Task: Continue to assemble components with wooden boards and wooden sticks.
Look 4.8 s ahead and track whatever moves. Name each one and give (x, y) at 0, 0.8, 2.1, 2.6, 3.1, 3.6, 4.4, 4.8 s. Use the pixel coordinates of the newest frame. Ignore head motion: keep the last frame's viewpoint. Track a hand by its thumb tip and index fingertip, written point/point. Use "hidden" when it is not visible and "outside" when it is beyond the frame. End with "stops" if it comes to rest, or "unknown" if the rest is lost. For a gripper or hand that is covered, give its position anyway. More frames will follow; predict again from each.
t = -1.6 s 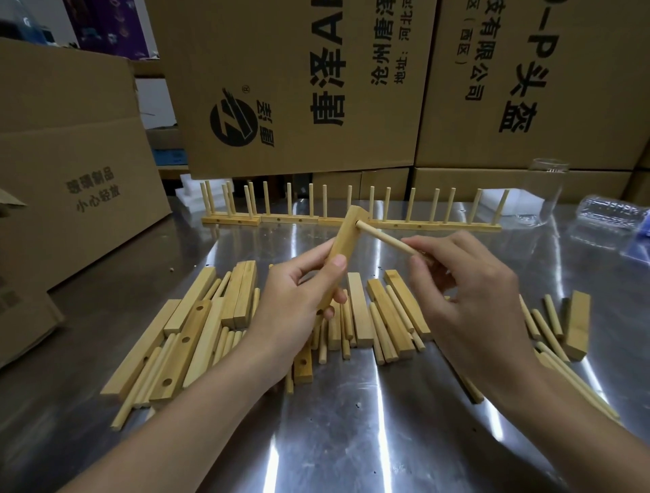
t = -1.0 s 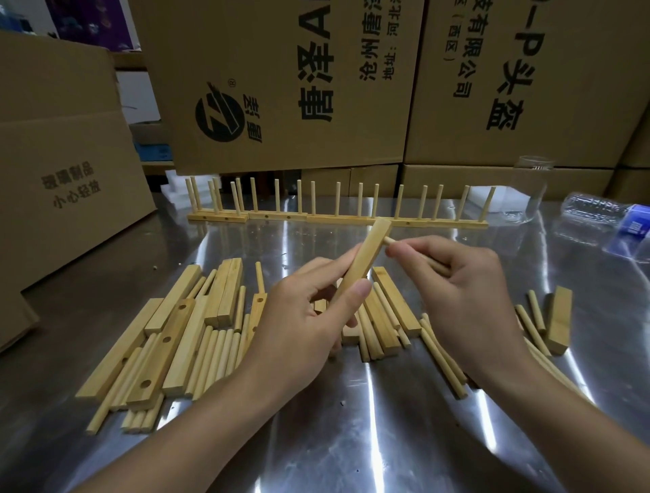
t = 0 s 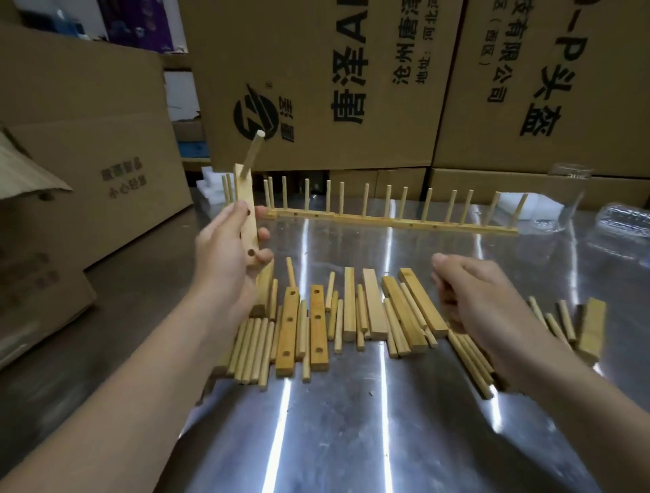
wooden board with three holes: (247, 215) (254, 226) (349, 261) (352, 264) (360, 265) (363, 267) (373, 274) (342, 260)
round wooden stick: (252, 155) (259, 166) (368, 201) (382, 209) (404, 218) (414, 223) (435, 244) (394, 220)
round wooden stick: (290, 272) hidden (408, 264) (399, 269) (404, 272) (409, 274) (413, 286) (393, 262)
left hand: (242, 208)/(262, 208) (248, 221)/(269, 219) (341, 261)/(349, 244) (347, 263)/(358, 249) (351, 265)/(360, 242) (357, 267)/(363, 240) (371, 276)/(378, 235) (343, 249)/(348, 233)
right hand: (437, 254)/(443, 293) (280, 262)/(290, 261) (402, 264)/(412, 261) (394, 271)/(389, 261) (388, 279)/(389, 269) (394, 278)/(391, 271) (395, 275)/(385, 304) (388, 286)/(399, 264)

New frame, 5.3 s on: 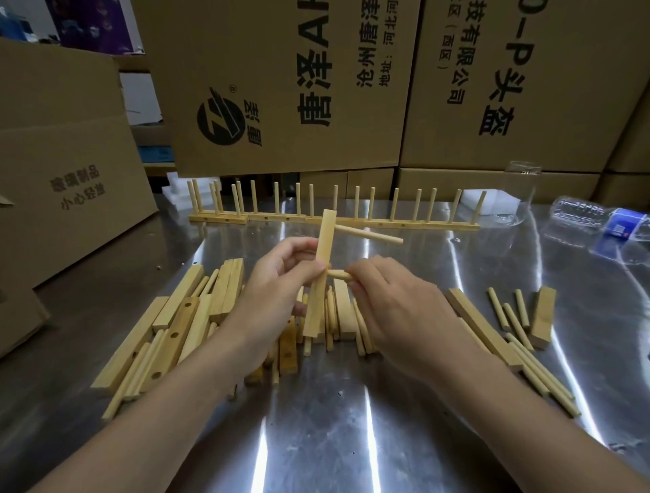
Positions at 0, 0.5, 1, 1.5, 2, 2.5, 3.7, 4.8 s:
wooden board with three holes: (320, 274) (308, 298) (302, 297) (296, 303) (300, 294) (281, 280) (301, 298) (320, 319)
round wooden stick: (369, 235) (364, 260) (356, 255) (348, 258) (356, 262) (323, 226) (358, 247) (383, 268)
round wooden stick: (357, 278) (345, 309) (340, 301) (335, 301) (334, 307) (329, 276) (352, 303) (366, 326)
left hand: (319, 256)/(329, 243) (312, 242)/(344, 228) (304, 243)/(338, 247) (296, 247)/(331, 256) (303, 239)/(337, 248) (267, 225)/(309, 235) (306, 238)/(330, 262) (331, 249)/(372, 287)
right hand: (353, 281)/(352, 281) (323, 299)/(333, 323) (322, 299)/(325, 313) (323, 298)/(341, 310) (314, 296)/(331, 340) (340, 307)/(352, 280) (414, 219)/(374, 234) (339, 262)/(311, 254)

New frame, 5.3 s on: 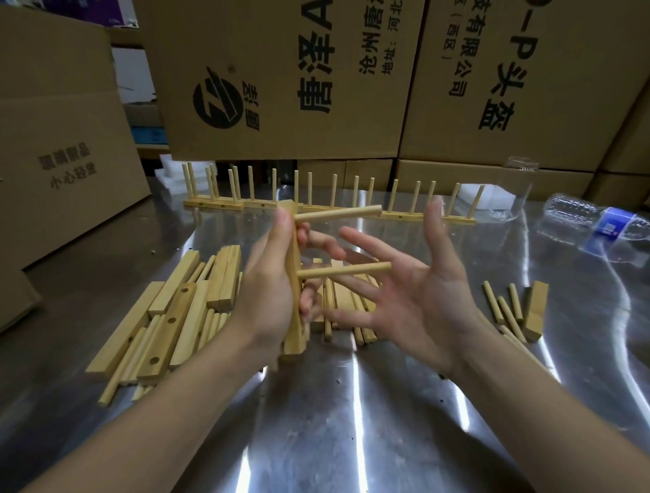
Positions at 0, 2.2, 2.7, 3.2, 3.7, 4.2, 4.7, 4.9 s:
wooden board with three holes: (291, 278) hidden (354, 341) (309, 278) (285, 272) (296, 269) (302, 273) (306, 276)
round wooden stick: (338, 213) hidden (422, 235) (336, 196) (297, 202) (339, 210) (350, 224) (356, 227)
round wooden stick: (344, 270) hidden (420, 299) (345, 228) (299, 243) (339, 253) (350, 269) (355, 272)
round wooden stick: (240, 289) (240, 289) (243, 281) (286, 282) (358, 285) (339, 320) (338, 326) (342, 325)

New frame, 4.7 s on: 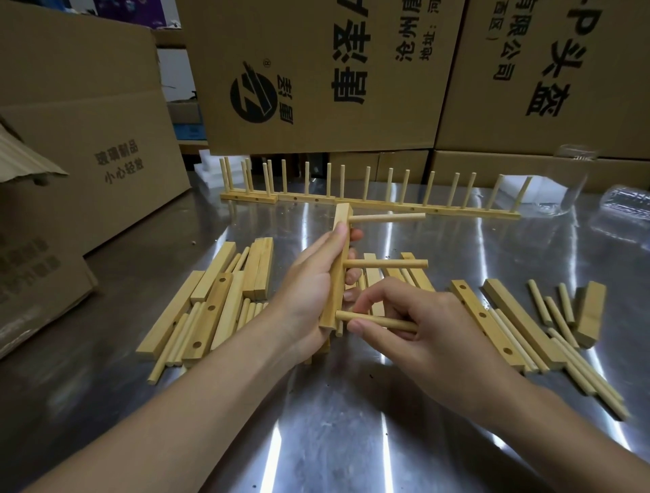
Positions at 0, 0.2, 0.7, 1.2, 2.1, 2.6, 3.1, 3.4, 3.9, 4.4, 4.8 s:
wooden board with three holes: (336, 266) (340, 269) (340, 267) (341, 269) (343, 263) (349, 253) (341, 247) (339, 265) (317, 258) (354, 284) (346, 289)
round wooden stick: (387, 218) (393, 221) (393, 217) (396, 219) (399, 225) (414, 215) (400, 204) (396, 223) (333, 193) (359, 212) (368, 211)
round wooden stick: (386, 263) (391, 266) (391, 265) (394, 271) (393, 277) (399, 274) (392, 262) (387, 275) (358, 233) (389, 251) (391, 260)
round wooden stick: (377, 321) (381, 320) (381, 322) (374, 327) (369, 329) (366, 327) (364, 325) (362, 323) (379, 280) (422, 292) (411, 317)
left hand: (345, 226)/(367, 235) (349, 228)/(371, 236) (349, 226)/(370, 237) (346, 224)/(373, 238) (352, 223)/(370, 244) (355, 211)/(372, 228) (349, 205)/(364, 229) (351, 217)/(362, 250) (304, 209)/(328, 234) (337, 225)/(360, 256) (333, 228)/(352, 257)
right hand: (353, 325)/(355, 318) (356, 323)/(359, 319) (355, 321)/(350, 324) (360, 323)/(360, 354) (350, 326)/(346, 338) (340, 305)/(344, 339) (342, 301)/(346, 336) (346, 318)/(350, 351) (391, 276)/(381, 281) (447, 230)/(460, 278) (432, 231)/(475, 288)

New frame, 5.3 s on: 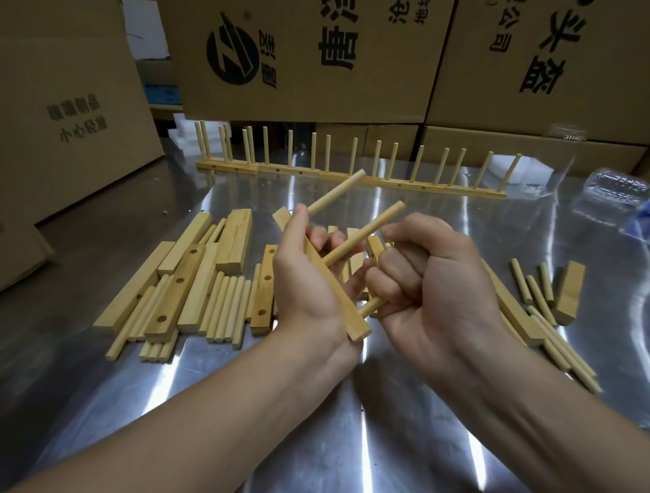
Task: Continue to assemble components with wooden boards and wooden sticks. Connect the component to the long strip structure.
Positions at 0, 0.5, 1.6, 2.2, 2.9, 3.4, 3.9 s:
wooden board with three holes: (322, 274) (337, 286) (362, 250) (366, 267) (365, 251) (343, 220) hidden
round wooden stick: (336, 192) (351, 219) (317, 209) (326, 219) (328, 204) (317, 164) hidden
round wooden stick: (364, 233) (356, 250) (364, 207) (371, 222) (374, 206) (360, 182) hidden
round wooden stick: (391, 295) (376, 290) (413, 209) (419, 229) (423, 214) (406, 198) hidden
left hand: (306, 203)/(326, 248) (330, 225)/(345, 255) (336, 266)/(337, 156) (336, 277)/(341, 180) (350, 266)/(323, 150) (311, 209)/(308, 171) unknown
right hand: (382, 230)/(434, 251) (367, 227)/(431, 254) (388, 270)/(423, 159) (401, 287)/(415, 193) (399, 271)/(430, 166) (386, 232)/(383, 211) unknown

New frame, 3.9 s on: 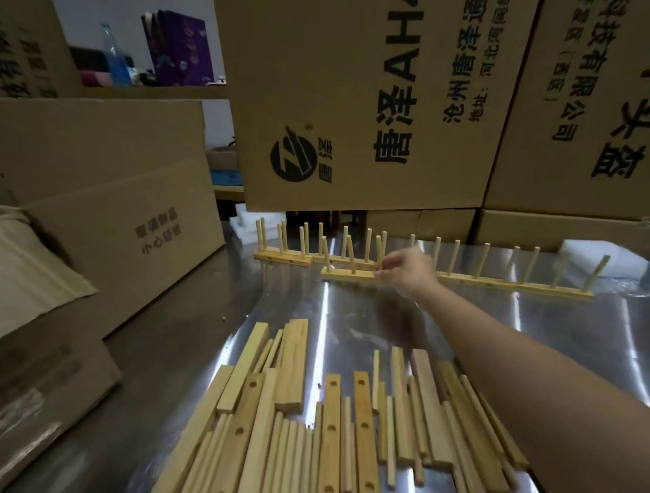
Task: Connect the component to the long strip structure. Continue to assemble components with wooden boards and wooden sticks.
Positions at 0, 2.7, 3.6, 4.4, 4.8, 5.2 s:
round wooden stick: (317, 447) (317, 447) hidden hidden (317, 384) (317, 384)
round wooden stick: (307, 462) (307, 462) (307, 462) (307, 462) (311, 428) (314, 405)

